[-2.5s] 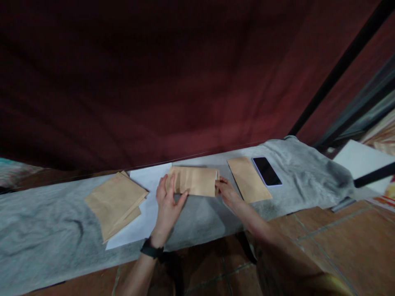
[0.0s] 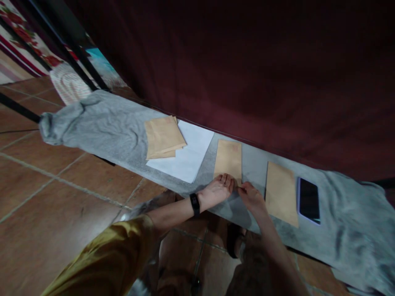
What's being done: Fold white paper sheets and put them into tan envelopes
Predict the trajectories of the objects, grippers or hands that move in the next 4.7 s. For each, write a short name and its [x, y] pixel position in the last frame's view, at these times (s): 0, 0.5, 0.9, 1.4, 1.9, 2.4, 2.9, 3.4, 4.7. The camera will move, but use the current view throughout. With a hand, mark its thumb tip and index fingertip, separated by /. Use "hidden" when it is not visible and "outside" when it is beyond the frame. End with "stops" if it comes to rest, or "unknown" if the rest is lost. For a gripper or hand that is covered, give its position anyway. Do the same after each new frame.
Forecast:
tan envelope: [228, 164] [229, 164] [228, 162] [228, 166] [227, 169] stops
left hand: [226, 187]/[233, 183] [225, 188]/[233, 186] [225, 187]/[230, 186] [224, 194]/[229, 195] [231, 169]/[232, 158] [239, 160]/[242, 151] [239, 164]/[243, 157] [236, 178]/[241, 169] [223, 184]/[228, 171]
right hand: [239, 188]/[239, 191] [245, 183]/[243, 186] [236, 175]/[229, 170] [230, 177]/[229, 167] [230, 175]/[229, 165] [230, 180]/[231, 167] [236, 181]/[229, 176] [239, 181]/[236, 186] [225, 189]/[230, 174]

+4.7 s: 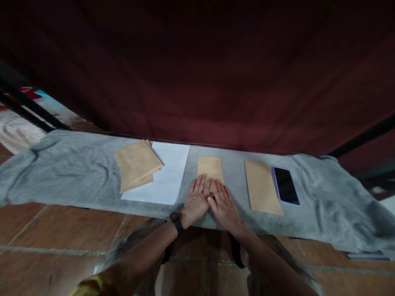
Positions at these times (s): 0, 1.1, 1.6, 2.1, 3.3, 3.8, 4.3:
tan envelope: [210, 179] [209, 174] [218, 161] [213, 175] [211, 176] stops
left hand: [209, 195]/[210, 180] [205, 190]/[201, 170] [211, 179]/[208, 170] [206, 189]/[204, 172] [219, 177]/[220, 167] [220, 168]/[219, 160] [220, 165]/[221, 157]
right hand: [210, 200]/[211, 184] [211, 199]/[213, 181] [233, 176]/[223, 168] [230, 183]/[228, 171] [215, 198]/[216, 187] [214, 197]/[214, 183] [214, 196]/[214, 183]

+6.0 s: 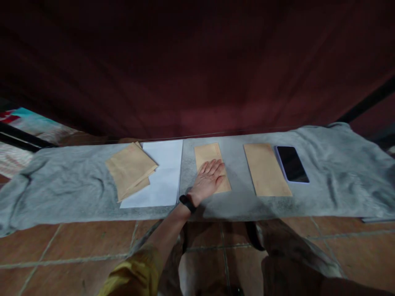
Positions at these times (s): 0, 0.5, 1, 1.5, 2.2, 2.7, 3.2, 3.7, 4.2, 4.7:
left hand: [223, 177]/[224, 165] [225, 185]/[226, 171] [218, 192]/[226, 185] [216, 197]/[218, 193] [215, 196]/[222, 191] [219, 199]/[222, 197] [230, 217]/[228, 190] [220, 207]/[221, 186] [215, 197]/[210, 179] [211, 192]/[211, 177]

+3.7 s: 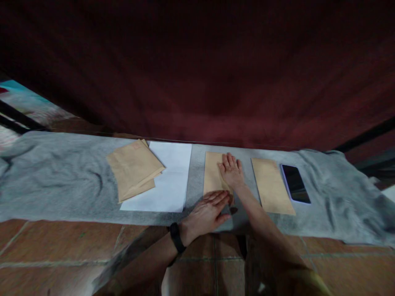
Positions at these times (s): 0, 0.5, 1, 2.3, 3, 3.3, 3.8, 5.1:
left hand: [229, 219]/[230, 198] [224, 209]/[219, 189] [220, 203]/[220, 187] [227, 167]/[226, 157] [213, 167]/[208, 157] [216, 175]/[216, 163] [212, 177]/[208, 164] [219, 196]/[219, 182]
right hand: [221, 165]/[224, 156] [219, 180]/[218, 167] [218, 194]/[219, 179] [219, 193]/[220, 183] [222, 185]/[221, 173] [221, 174]/[222, 164] [221, 171]/[228, 161] [220, 188]/[222, 175]

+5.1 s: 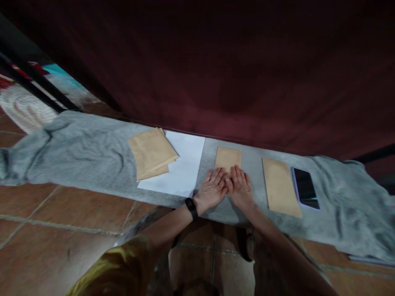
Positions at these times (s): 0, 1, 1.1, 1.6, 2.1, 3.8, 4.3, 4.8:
tan envelope: [227, 171] [227, 171] [227, 171] [226, 171] [225, 148] [283, 187] stops
left hand: [227, 188]/[228, 176] [221, 191]/[219, 177] [219, 189]/[219, 175] [218, 181]/[218, 176] [222, 170]/[216, 164] [218, 179]/[221, 177] [213, 177]/[217, 176] [198, 178]/[198, 169]
right hand: [229, 181]/[232, 169] [230, 181]/[235, 170] [230, 180]/[235, 169] [229, 179]/[234, 169] [246, 172]/[243, 168] [284, 210]/[288, 211] [283, 213]/[280, 212] [270, 206]/[267, 209]

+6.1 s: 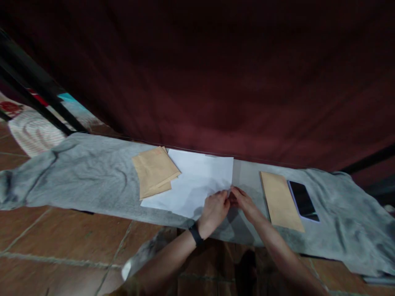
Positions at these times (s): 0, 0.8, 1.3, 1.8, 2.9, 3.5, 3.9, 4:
white paper sheet: [206, 186] [230, 192] [228, 192] [228, 192] [227, 191] [227, 194] stops
left hand: [226, 200]/[228, 201] [224, 199]/[223, 186] [231, 203]/[230, 189] [227, 202]/[228, 189] [223, 205]/[216, 191] [231, 183]/[233, 173] stops

